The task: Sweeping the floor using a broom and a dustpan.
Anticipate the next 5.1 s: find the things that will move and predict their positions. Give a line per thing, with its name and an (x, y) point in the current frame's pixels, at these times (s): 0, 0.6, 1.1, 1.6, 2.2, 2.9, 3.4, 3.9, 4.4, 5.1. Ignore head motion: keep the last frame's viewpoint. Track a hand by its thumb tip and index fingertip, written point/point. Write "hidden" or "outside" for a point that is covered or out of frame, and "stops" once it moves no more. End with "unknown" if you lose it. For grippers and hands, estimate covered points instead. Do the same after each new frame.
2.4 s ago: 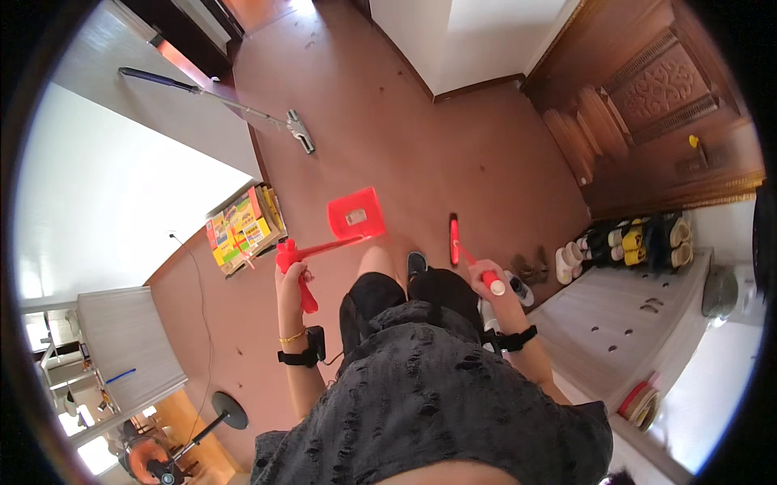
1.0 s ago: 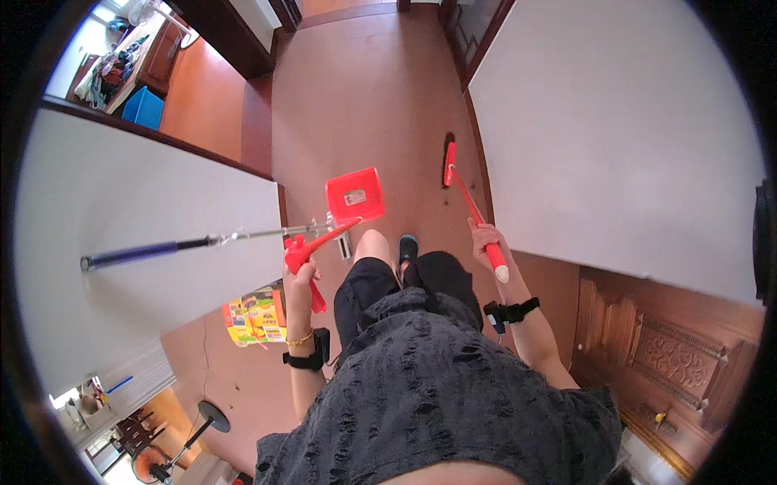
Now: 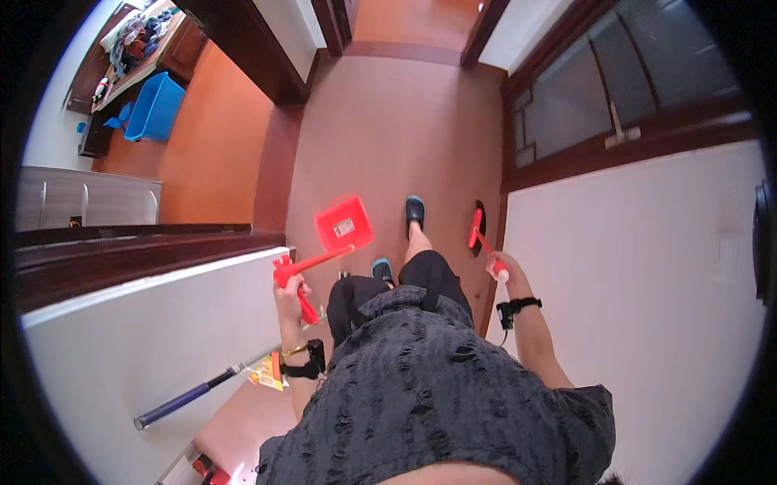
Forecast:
red broom: (483, 242) (434, 141) (403, 61) (396, 12) (358, 62) (422, 225) (398, 243) (433, 296) (432, 349) (431, 314)
red long-handled dustpan: (341, 233) (334, 145) (311, 116) (287, 104) (405, 135) (501, 194) (491, 223) (486, 268) (484, 302) (482, 308)
left hand: (296, 266)/(296, 260) (283, 195)/(281, 187) (278, 145)/(276, 145) (306, 129)/(305, 140) (448, 141)/(449, 147) (523, 174)/(523, 183) (531, 201)/(528, 203) (517, 234)/(519, 239) (504, 287)/(505, 286) (501, 283)/(504, 286)
right hand: (490, 246)/(492, 247) (451, 157)/(455, 160) (436, 63)/(434, 66) (399, 2)/(397, 5) (366, 52)/(367, 50) (399, 198)/(410, 201) (387, 204)/(385, 204) (403, 263)/(404, 263) (405, 318)/(403, 323) (389, 298)/(396, 304)

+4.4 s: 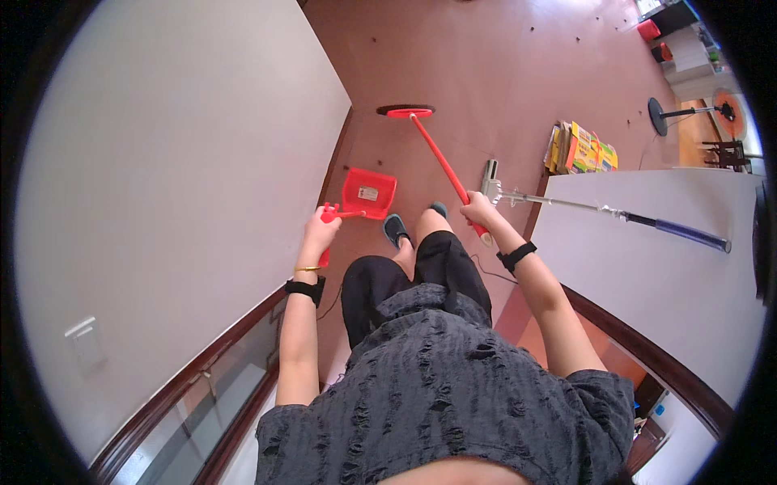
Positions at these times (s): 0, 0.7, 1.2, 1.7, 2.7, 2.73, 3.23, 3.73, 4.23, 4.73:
red broom: (438, 155) (428, 197) (416, 206) (381, 196) (440, 120) (446, 117) (453, 96) (419, 78) (428, 131) (433, 102)
red long-handled dustpan: (364, 200) (364, 188) (357, 204) (340, 248) (357, 197) (359, 191) (379, 138) (376, 115) (368, 113) (374, 111)
left hand: (338, 216)/(333, 212) (338, 218)/(332, 210) (332, 247)/(325, 238) (329, 305)/(322, 300) (321, 253)/(316, 249) (322, 249)/(317, 245) (334, 178)/(328, 176) (337, 131)/(334, 134) (333, 130)/(332, 134) (342, 133)/(337, 135)
right hand: (463, 208)/(464, 199) (476, 238)/(465, 221) (481, 258)/(466, 229) (418, 216)/(409, 201) (476, 115)/(477, 119) (481, 114)/(481, 118) (485, 125)/(476, 118) (440, 110)/(436, 102) (479, 167)/(460, 151) (479, 136)/(466, 125)

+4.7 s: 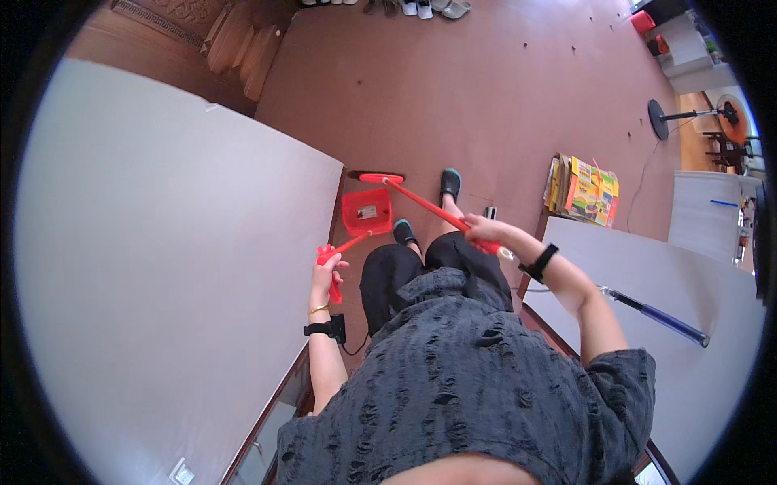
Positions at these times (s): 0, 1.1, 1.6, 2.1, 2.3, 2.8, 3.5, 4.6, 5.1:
red broom: (425, 204) (511, 97) (415, 44) (381, 19) (433, 26) (459, 13) outside (490, 10) (439, 9)
red long-handled dustpan: (367, 218) (416, 107) (388, 81) (366, 69) (366, 54) (348, 24) (324, 10) (398, 13) (405, 49)
left hand: (339, 252)/(335, 246) (358, 161)/(353, 162) (364, 128)/(356, 126) (351, 105)/(343, 110) (333, 87)/(328, 92) (295, 53)/(294, 59) (278, 33)/(276, 38) (338, 28)/(337, 34) (389, 82)/(383, 88)
right hand: (471, 243)/(460, 223) (523, 128)/(520, 118) (459, 63)/(455, 63) (408, 26)/(404, 26) (467, 32)/(468, 33) (499, 25)/(495, 31) outside (514, 24)/(519, 28) (471, 19)/(476, 22)

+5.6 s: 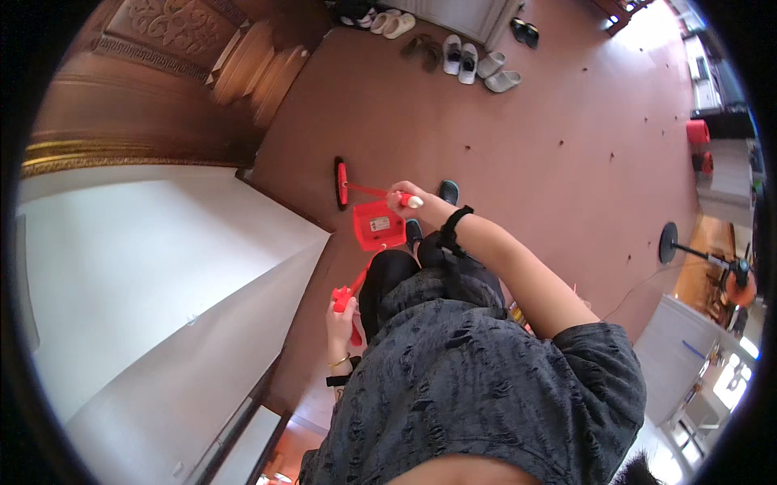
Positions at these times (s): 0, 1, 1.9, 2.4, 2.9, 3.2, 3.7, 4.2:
red broom: (368, 190) (557, 201) (551, 212) (542, 228) (513, 300) (514, 321) (600, 246) (614, 241)
red long-handled dustpan: (379, 232) (426, 175) (534, 168) (533, 167) (537, 176) (558, 171) (590, 155) (609, 141)
left hand: (351, 296)/(349, 290) (400, 216)/(392, 207) (513, 146)/(510, 144) (520, 160)/(514, 156) (518, 142)/(513, 147) (523, 129)/(519, 135) (557, 117)/(554, 122) (584, 98)/(579, 103)
right hand: (402, 209)/(395, 202) (579, 243)/(579, 244) (548, 247)/(551, 235) (538, 295)/(540, 277) (474, 314)/(473, 316) (504, 329)/(500, 332) (592, 266)/(588, 260) (603, 278)/(601, 269)

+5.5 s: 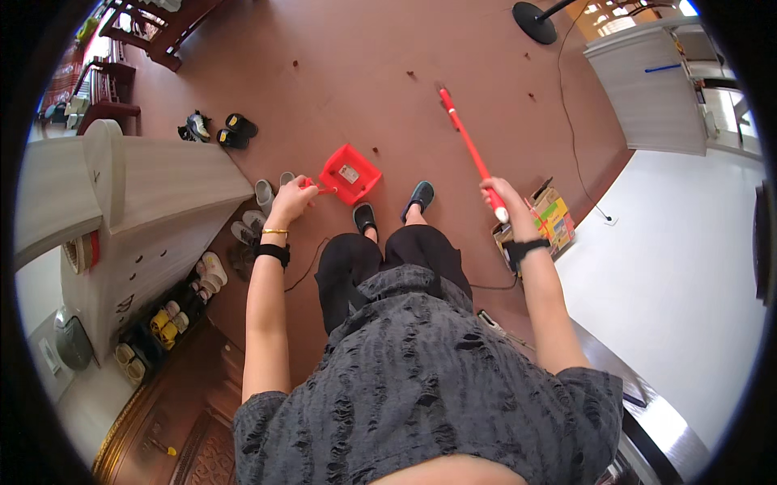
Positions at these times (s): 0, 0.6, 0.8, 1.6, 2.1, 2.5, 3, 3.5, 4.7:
red broom: (469, 145) (410, 193) (409, 209) (512, 260) (511, 185) (523, 169) (524, 204) (523, 195) (531, 185)
red long-handled dustpan: (346, 178) (344, 177) (346, 181) (416, 164) (468, 132) (500, 114) (526, 83) (527, 71) (567, 50)
left hand: (316, 188)/(312, 188) (313, 179)/(312, 182) (314, 179)/(313, 182) (334, 200)/(339, 201) (374, 168)/(377, 170) (410, 128)/(410, 131) (467, 69)/(464, 77) (507, 53)/(495, 60) outside
right hand: (484, 187)/(488, 188) (439, 232)/(436, 227) (452, 249)/(448, 243) (502, 278)/(505, 285) (511, 211)/(513, 217) (531, 209)/(524, 203) (528, 238)/(524, 232) (523, 226)/(520, 220) (554, 202)/(539, 198)

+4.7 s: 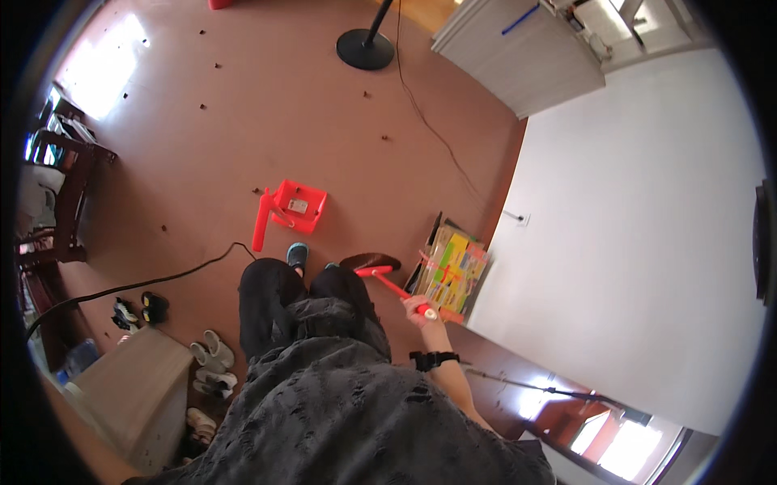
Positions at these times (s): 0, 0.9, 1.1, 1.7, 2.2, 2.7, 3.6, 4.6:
red broom: (390, 285) (407, 294) (410, 284) (380, 239) (380, 181) (479, 209) (452, 117) (484, 95)
red long-handled dustpan: (293, 209) (309, 197) (300, 198) (295, 211) (299, 198) (325, 149) (372, 88) (420, 93)
left hand: (132, 211)/(129, 179) (284, 192)/(279, 192) (256, 224)/(258, 225) (233, 333)/(231, 324) (242, 284)/(244, 277) (257, 199)/(262, 200) (352, 92)/(343, 99) (392, 95)/(386, 101)
right hand: (420, 294)/(404, 292) (416, 343)/(413, 341) (414, 319)/(416, 321) (385, 253)/(388, 257) (405, 216)/(394, 213) (479, 231)/(481, 234) (467, 137)/(471, 140) (515, 117)/(516, 118)

